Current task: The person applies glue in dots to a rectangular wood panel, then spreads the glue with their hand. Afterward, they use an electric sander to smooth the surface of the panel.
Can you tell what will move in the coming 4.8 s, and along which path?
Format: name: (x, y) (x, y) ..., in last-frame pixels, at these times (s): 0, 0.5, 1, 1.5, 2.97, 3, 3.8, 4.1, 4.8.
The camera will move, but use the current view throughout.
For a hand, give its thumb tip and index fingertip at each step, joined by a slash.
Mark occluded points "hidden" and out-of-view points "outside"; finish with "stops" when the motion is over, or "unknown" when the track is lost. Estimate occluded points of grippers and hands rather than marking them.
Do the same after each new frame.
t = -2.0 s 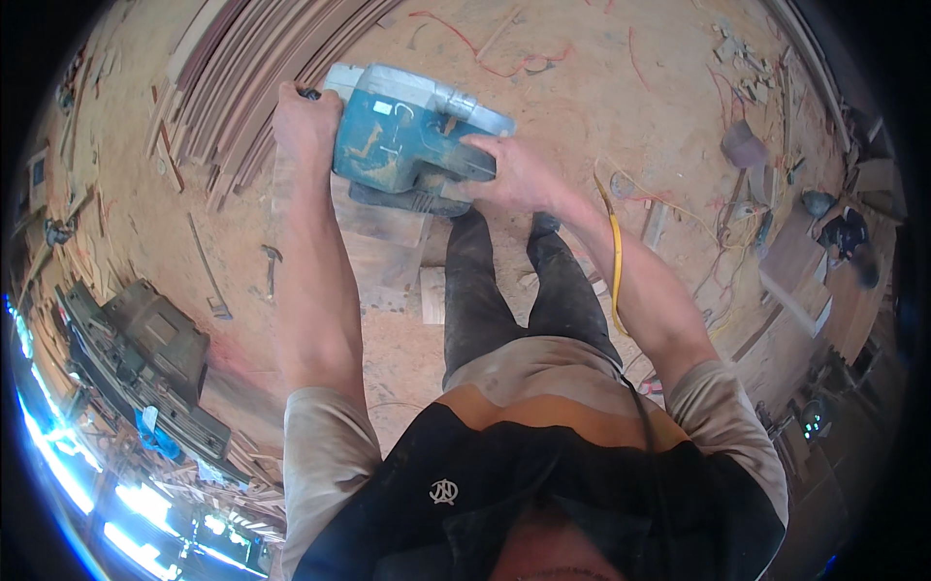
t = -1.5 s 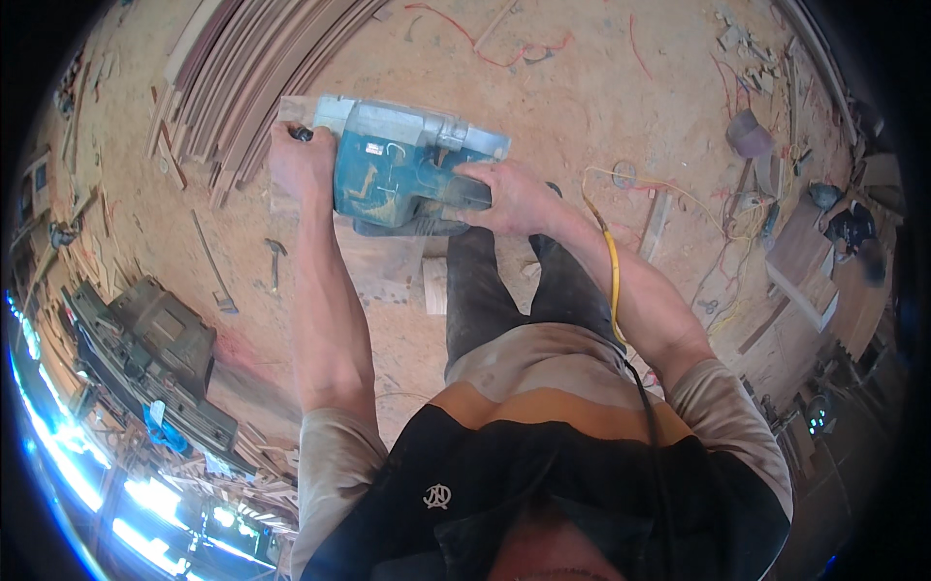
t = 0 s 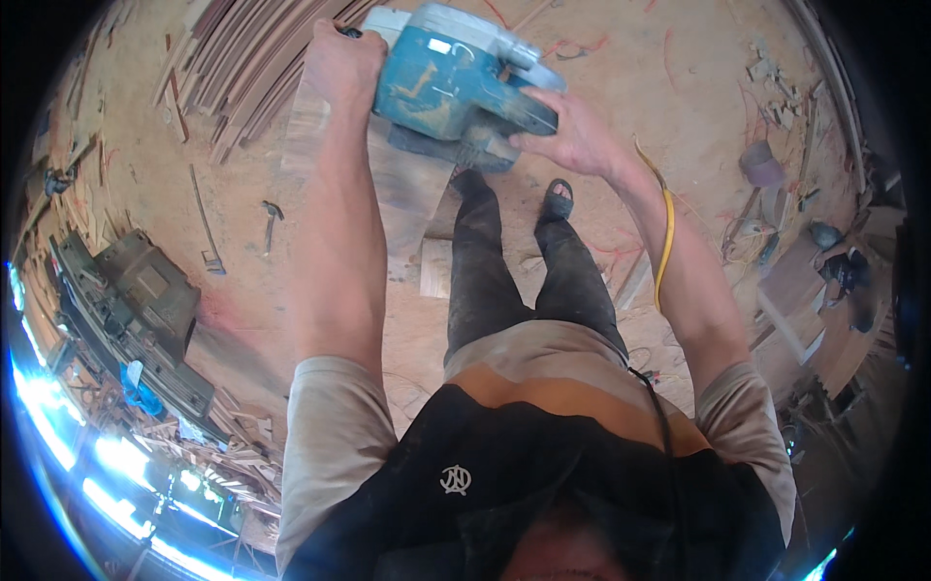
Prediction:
teal electric belt sander: (454, 83) (423, 199) (374, 137) (496, 117) (427, 230) (421, 230) (421, 203) (444, 222) (320, 187)
left hand: (367, 35)/(339, 33) (339, 162)/(320, 161) (290, 98)/(273, 95) (413, 51)/(389, 43) (338, 190)/(321, 187) (332, 198)/(314, 194) (336, 178)/(321, 177) (362, 195)/(349, 191) (254, 167)/(245, 167)
right hand: (510, 145)/(511, 100) (481, 260)/(473, 218) (418, 195)/(415, 145) (539, 188)/(540, 145) (478, 289)/(468, 250) (471, 295)/(460, 255) (488, 262)/(478, 226) (516, 280)/(506, 244) (375, 229)/(362, 190)

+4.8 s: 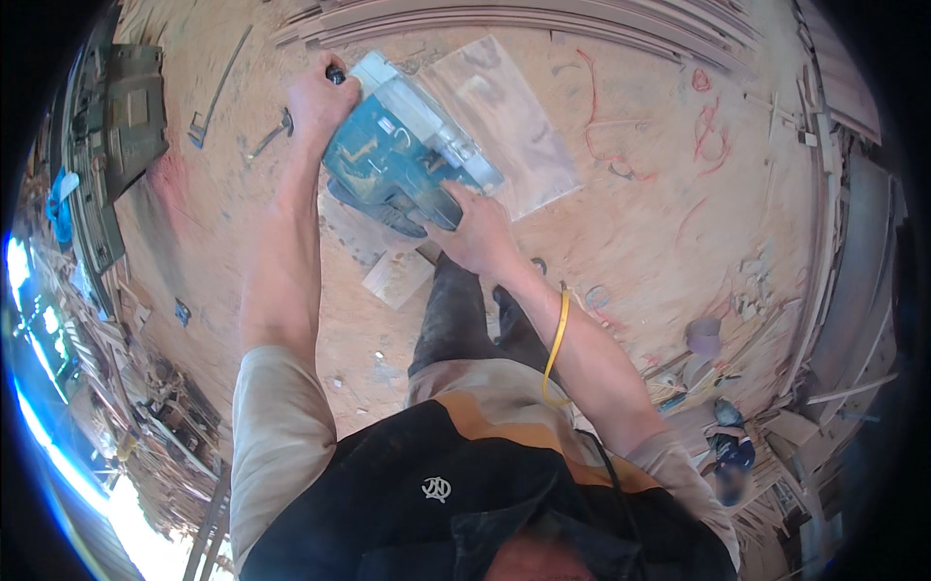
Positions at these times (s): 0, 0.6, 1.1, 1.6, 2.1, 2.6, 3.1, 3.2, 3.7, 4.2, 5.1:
teal electric belt sander: (400, 148) (491, 275) (409, 97) (519, 57) (560, 237) (414, 154) (436, 188) (457, 213) (502, 185) (482, 146) (492, 191)
left hand: (349, 79)/(339, 72) (461, 204)/(447, 188) (362, 29)/(354, 20) outside (549, 157)/(538, 133) (370, 80)/(358, 69) (402, 108)/(390, 97) (426, 137)/(414, 125) (386, 160)/(374, 133) (409, 175)/(415, 133) (427, 358)/(425, 349)
right hand: (428, 222)/(437, 181) (525, 342)/(531, 311) (435, 174)/(458, 136) (530, 133)/(543, 105) (572, 311)/(579, 290) (454, 227)/(469, 187) (500, 256)/(504, 228) (521, 283)/(525, 258) (571, 287)/(577, 273) (580, 253)/(592, 232) (561, 232)/(565, 211)

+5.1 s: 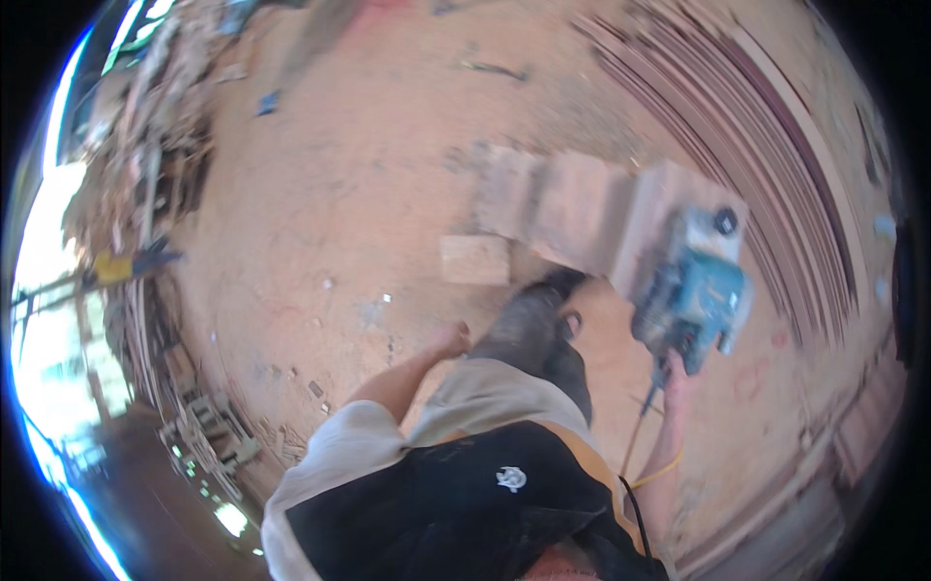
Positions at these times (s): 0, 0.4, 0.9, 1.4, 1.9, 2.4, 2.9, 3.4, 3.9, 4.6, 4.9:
claw hammer with black and yellow handle: (496, 70) (496, 70) (496, 70) (496, 70) (496, 70) (496, 70) (496, 70) (496, 70) (507, 77) (490, 12) (558, 42)
wide dark metal chisel: hidden hidden hidden hidden hidden (224, 14) (232, 12) outside (418, 155) (514, 170) (637, 203)
left hand: (463, 342)/(464, 334) (483, 373)/(480, 364) (456, 365)/(455, 360) (397, 381)/(398, 375) (365, 312)/(368, 306) (321, 161)/(325, 160) (239, 13)/(231, 16) (266, 12)/(262, 1) (483, 80)/(489, 71) (488, 20)/(492, 21) (571, 47)/(567, 52)
right hand: (672, 349)/(682, 340) (682, 330)/(697, 311) (694, 304)/(707, 284) (684, 355)/(704, 346) (606, 481)/(622, 462) (501, 260)/(521, 252) (398, 266)/(414, 276) (323, 11)/(337, 8) (415, 193)/(419, 199) (513, 226)/(522, 236) (627, 225)/(634, 236)

